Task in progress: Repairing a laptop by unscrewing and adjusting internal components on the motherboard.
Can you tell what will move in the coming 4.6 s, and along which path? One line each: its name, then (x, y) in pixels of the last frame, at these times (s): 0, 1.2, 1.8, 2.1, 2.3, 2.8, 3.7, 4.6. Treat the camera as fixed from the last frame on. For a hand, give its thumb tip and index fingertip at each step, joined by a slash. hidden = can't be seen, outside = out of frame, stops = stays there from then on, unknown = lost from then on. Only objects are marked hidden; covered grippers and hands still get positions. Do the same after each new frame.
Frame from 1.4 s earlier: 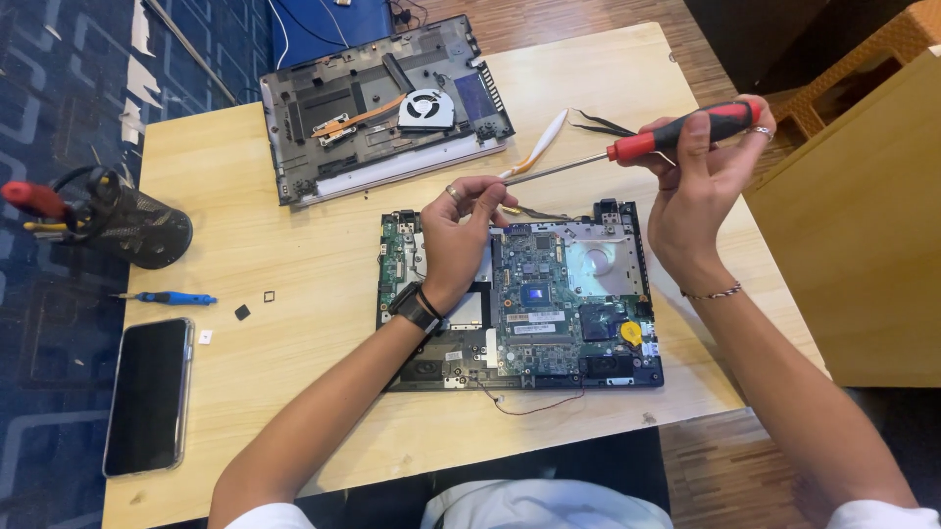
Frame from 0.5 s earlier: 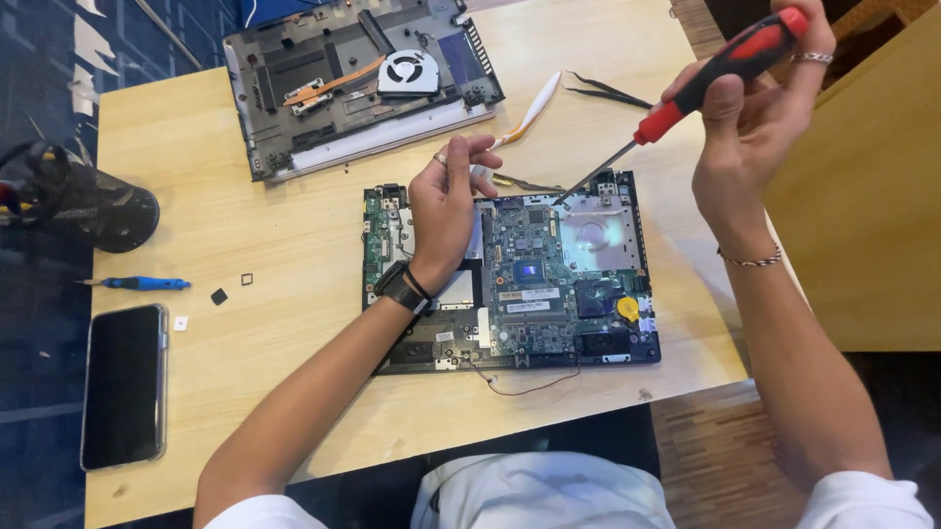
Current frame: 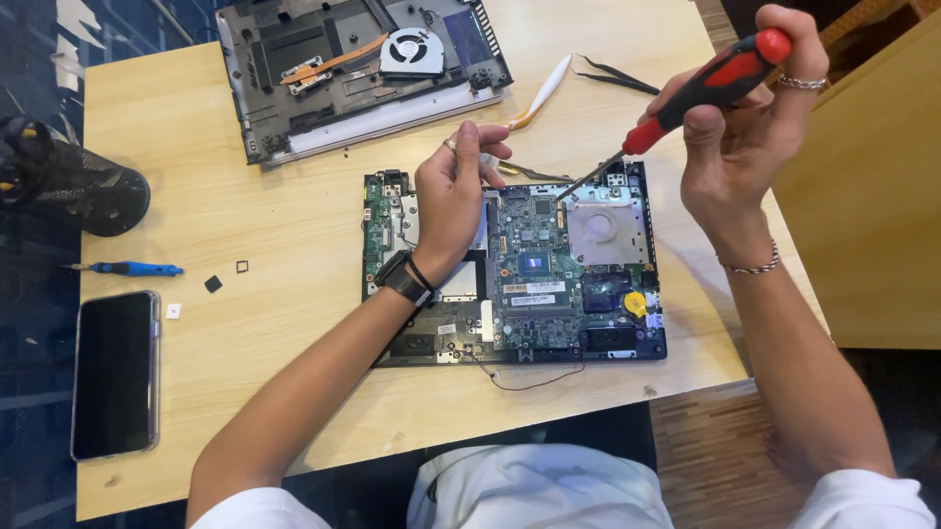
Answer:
red and black screwdriver: (650, 132) (623, 129) (594, 115) (596, 115) (596, 116) (601, 108) (611, 138) (599, 136)
left hand: (470, 127)/(508, 135) (578, 200)/(581, 166) (573, 176)/(586, 173) (573, 174)/(586, 170) (573, 175)/(585, 170) (568, 180)/(586, 185) (574, 187)/(610, 152) (588, 190)/(594, 149)
right hand: (699, 106)/(754, 26) (578, 92)/(689, 47) (631, 95)/(597, 63) (636, 94)/(607, 64) (634, 95)/(603, 64) (574, 131)/(603, 68) (651, 126)/(605, 72) (586, 115)/(620, 66)

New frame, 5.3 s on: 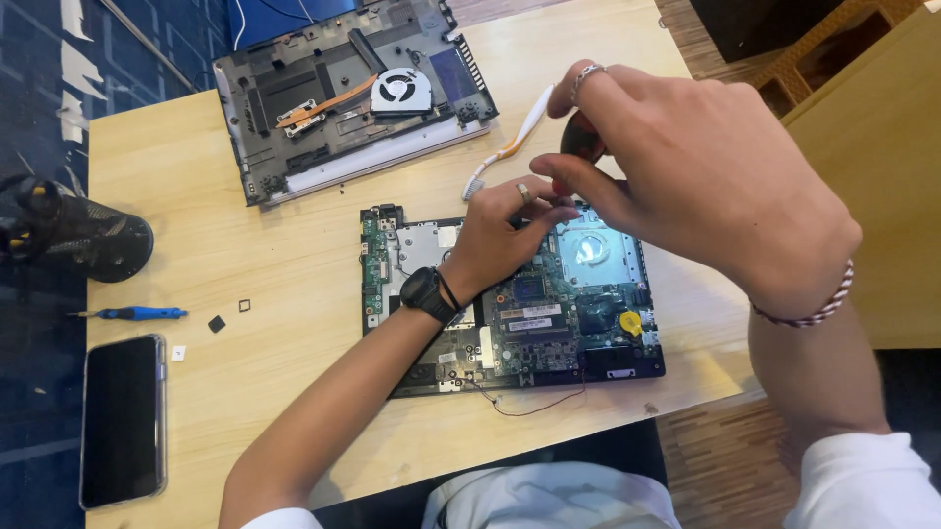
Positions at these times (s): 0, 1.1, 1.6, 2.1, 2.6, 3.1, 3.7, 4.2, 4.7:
red and black screwdriver: (575, 153) (555, 175) (562, 175) (587, 153) (559, 174) (563, 168) (544, 128) (374, 179) (375, 184)
left hand: (575, 219)/(568, 196) (550, 199)/(560, 206) (558, 210)/(565, 215) (543, 203)/(576, 210) (556, 203)/(566, 199) (437, 122)/(477, 122) (180, 24)/(236, 41) (290, 80)/(292, 86) (325, 92)/(318, 107)
right hand: (554, 166)/(578, 110) (595, 165)/(543, 133) (555, 197)/(539, 157) (551, 139)/(610, 114) (605, 166)/(571, 155) (589, 167)/(571, 146) (554, 120)/(568, 76) (401, 194)/(408, 174) (401, 196)/(411, 177)

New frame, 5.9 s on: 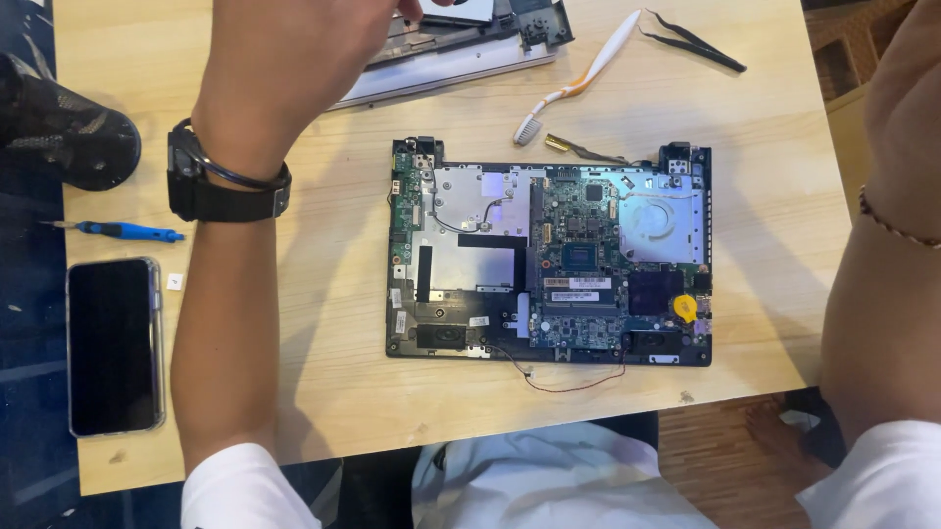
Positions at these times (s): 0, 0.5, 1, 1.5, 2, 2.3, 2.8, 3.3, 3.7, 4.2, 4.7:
red and black screwdriver: hidden hidden hidden (865, 403) (864, 409) (829, 403) (848, 387) (887, 433) (876, 437) (740, 417) (778, 424)

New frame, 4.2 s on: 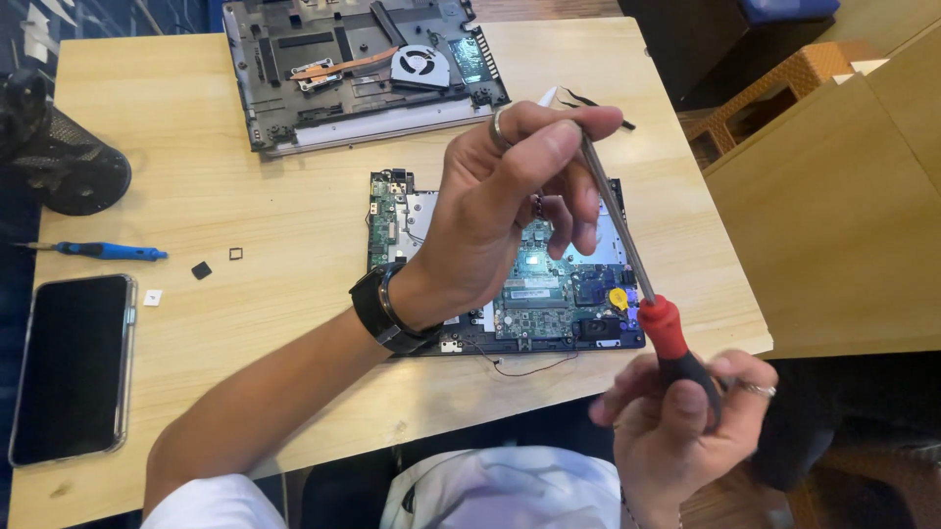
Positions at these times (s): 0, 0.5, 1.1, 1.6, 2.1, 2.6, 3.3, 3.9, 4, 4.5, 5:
red and black screwdriver: (662, 325) (696, 357) (680, 374) (670, 393) (684, 386) (688, 376) (715, 361) (681, 339) (676, 335) (673, 334) (682, 340)
left hand: (566, 140)/(612, 137) (630, 221)/(650, 223) (627, 255)/(643, 270) (631, 287)/(647, 293) (623, 283)/(629, 293) (615, 264)/(628, 271) (594, 187)/(606, 199) (595, 195)/(629, 199) (597, 201)/(631, 204) (595, 201)/(631, 211) (597, 208)/(628, 214)
right hand: (692, 386)/(713, 370) (728, 405)/(717, 381) (727, 406)/(684, 393) (709, 414)/(674, 406) (716, 421)/(706, 404) (706, 417)/(718, 397) (731, 404)/(745, 393) (699, 385)/(717, 377) (697, 381)/(714, 373) (692, 379)/(708, 369) (696, 378)/(720, 376)

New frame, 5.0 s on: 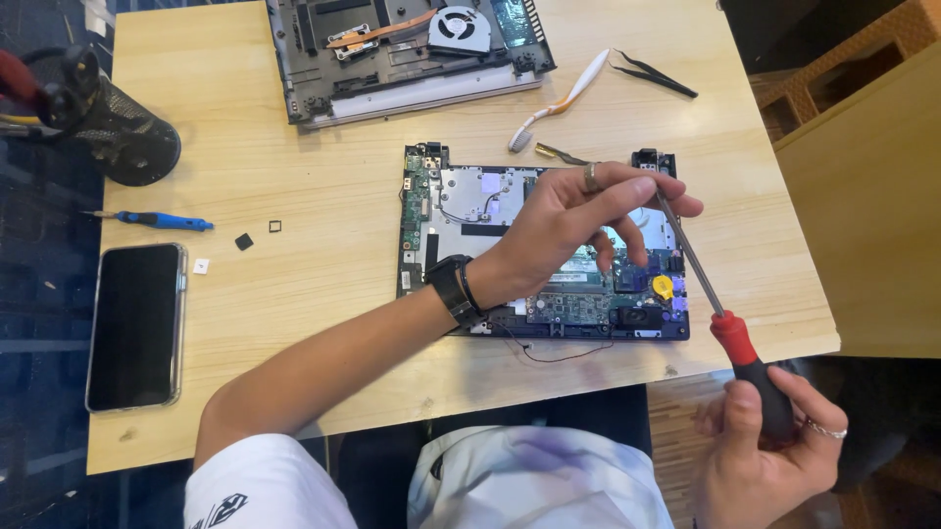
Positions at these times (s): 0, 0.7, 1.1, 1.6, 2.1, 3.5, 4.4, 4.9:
red and black screwdriver: (732, 336) (751, 324) (806, 328) (810, 222) (762, 222) (757, 218) (756, 212) (753, 212)
left hand: (643, 190)/(679, 198) (634, 177)/(676, 176) (644, 175)/(674, 174) (603, 198)/(612, 200) (604, 195)/(611, 201) (604, 199)/(605, 212) (610, 240)/(619, 246) (598, 248)/(605, 246)
right hand: (744, 379)/(773, 379) (774, 390)/(826, 383) (842, 397)/(898, 386) (931, 226)/(938, 175) (854, 225)/(862, 186) (850, 206)/(866, 174) (846, 202)/(857, 167) (839, 200)/(843, 166)

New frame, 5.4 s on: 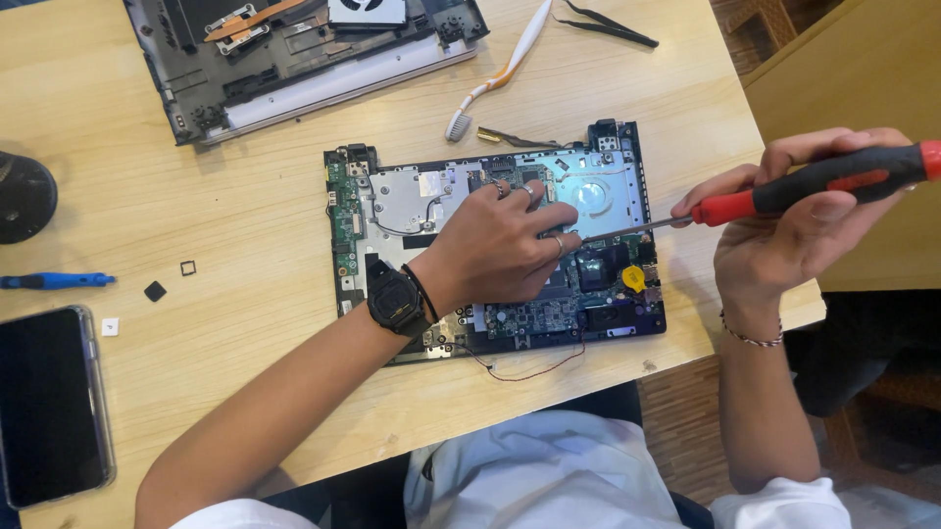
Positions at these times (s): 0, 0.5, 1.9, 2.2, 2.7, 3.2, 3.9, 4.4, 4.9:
red and black screwdriver: (726, 207) (731, 207) (770, 212) (768, 213) (774, 209) (776, 209) (737, 183) (746, 188) (732, 204)
left hand: (561, 249)/(569, 243) (555, 246)/(569, 241) (577, 227)/(578, 227) (573, 211)/(576, 213) (575, 209)/(575, 205) (574, 206)/(575, 205) (566, 197)/(563, 194) (574, 212)/(570, 195) (575, 236)/(562, 225)
right hand: (832, 195)/(830, 144) (836, 199)/(836, 143) (904, 219)/(900, 159) (900, 233)/(896, 173) (907, 230)/(910, 169) (904, 227)/(909, 169) (751, 192)/(798, 155) (746, 203)/(759, 169) (736, 216)/(736, 192)

